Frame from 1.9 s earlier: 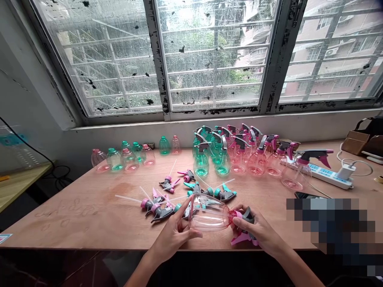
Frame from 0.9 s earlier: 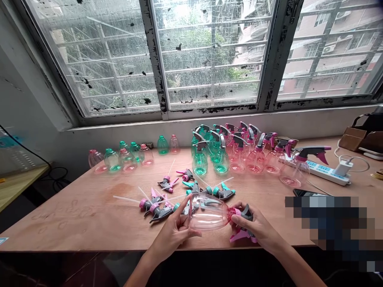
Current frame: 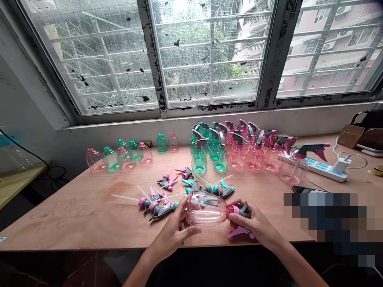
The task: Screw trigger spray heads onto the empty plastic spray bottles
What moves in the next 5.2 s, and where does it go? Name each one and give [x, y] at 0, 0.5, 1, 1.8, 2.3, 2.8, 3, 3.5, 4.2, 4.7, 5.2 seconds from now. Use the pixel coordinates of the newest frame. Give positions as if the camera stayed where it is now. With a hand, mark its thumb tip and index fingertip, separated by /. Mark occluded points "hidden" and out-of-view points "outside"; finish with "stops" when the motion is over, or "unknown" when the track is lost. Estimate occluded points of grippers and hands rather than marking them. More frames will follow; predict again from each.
left hand: [201, 226]/[191, 192] [201, 232]/[189, 191] [201, 234]/[188, 194] [200, 235]/[187, 194] [200, 233]/[186, 193] [200, 232]/[185, 192] [199, 231]/[186, 193] [199, 233]/[187, 193] [201, 235]/[184, 191] [200, 236]/[186, 192] [197, 236]/[187, 194]

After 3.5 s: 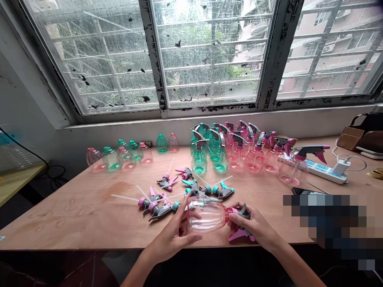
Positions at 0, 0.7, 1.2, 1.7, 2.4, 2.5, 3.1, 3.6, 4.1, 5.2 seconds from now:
clear pink plastic bottle: [206, 215] [206, 216] [206, 217] [206, 217] [206, 219] [206, 219] [207, 215] [206, 212] [199, 232] [208, 219]
pink and grey trigger spray head: [242, 221] [242, 221] [242, 222] [241, 222] [243, 224] [244, 224] [245, 241] [243, 243] [247, 236] [255, 203]
left hand: [200, 234]/[187, 193] [201, 236]/[185, 192] [200, 236]/[187, 193] [197, 237]/[187, 194] [193, 238]/[181, 195] [194, 239]/[186, 197] [184, 230]/[192, 210] [182, 226]/[187, 215] [184, 261]/[179, 198] [178, 243]/[189, 197]
right hand: [228, 214]/[229, 215] [228, 215]/[228, 215] [228, 215]/[228, 216] [228, 217]/[228, 218] [230, 221]/[230, 219] [231, 221]/[231, 219] [229, 213]/[229, 237] [229, 211]/[225, 236] [227, 242]/[227, 231] [257, 208]/[256, 194]

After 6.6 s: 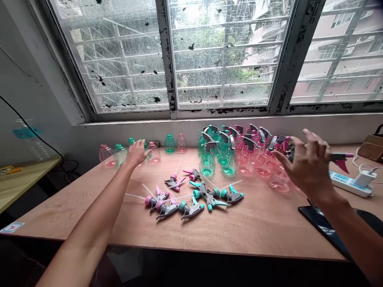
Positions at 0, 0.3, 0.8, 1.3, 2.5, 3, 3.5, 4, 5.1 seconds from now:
clear pink plastic bottle: [154, 153] [154, 151] [159, 140] [140, 203] [184, 218] [206, 224] [211, 219] [214, 218] [216, 217]
pink and grey trigger spray head: [193, 175] [193, 175] [193, 175] [180, 174] [304, 243] [251, 232] [249, 227] [253, 227] [254, 225]
left hand: [149, 146]/[146, 140] [156, 150]/[152, 146] [162, 146]/[147, 130] [133, 203]/[140, 185] [178, 222]/[182, 198] [209, 239]/[197, 201] [216, 242]/[198, 191] [212, 242]/[195, 193] [210, 236]/[195, 192]
right hand: [273, 153]/[289, 139] [222, 186]/[217, 175] [188, 178]/[187, 174] [185, 171]/[183, 172] [291, 226]/[276, 217] [243, 218]/[233, 217] [235, 220]/[234, 219] [240, 220]/[238, 217] [238, 218]/[238, 216]

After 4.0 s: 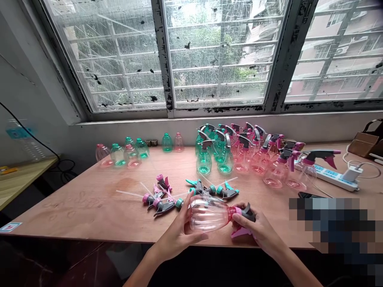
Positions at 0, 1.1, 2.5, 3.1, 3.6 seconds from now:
left hand: [206, 236]/[191, 190] [205, 230]/[191, 190] stops

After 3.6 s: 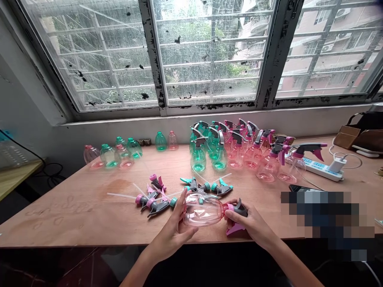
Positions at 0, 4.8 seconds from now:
pink and grey trigger spray head: [238, 215] [241, 204]
left hand: [198, 227]/[185, 189] [195, 217]/[186, 190]
right hand: [226, 211]/[225, 209] [228, 201]/[229, 203]

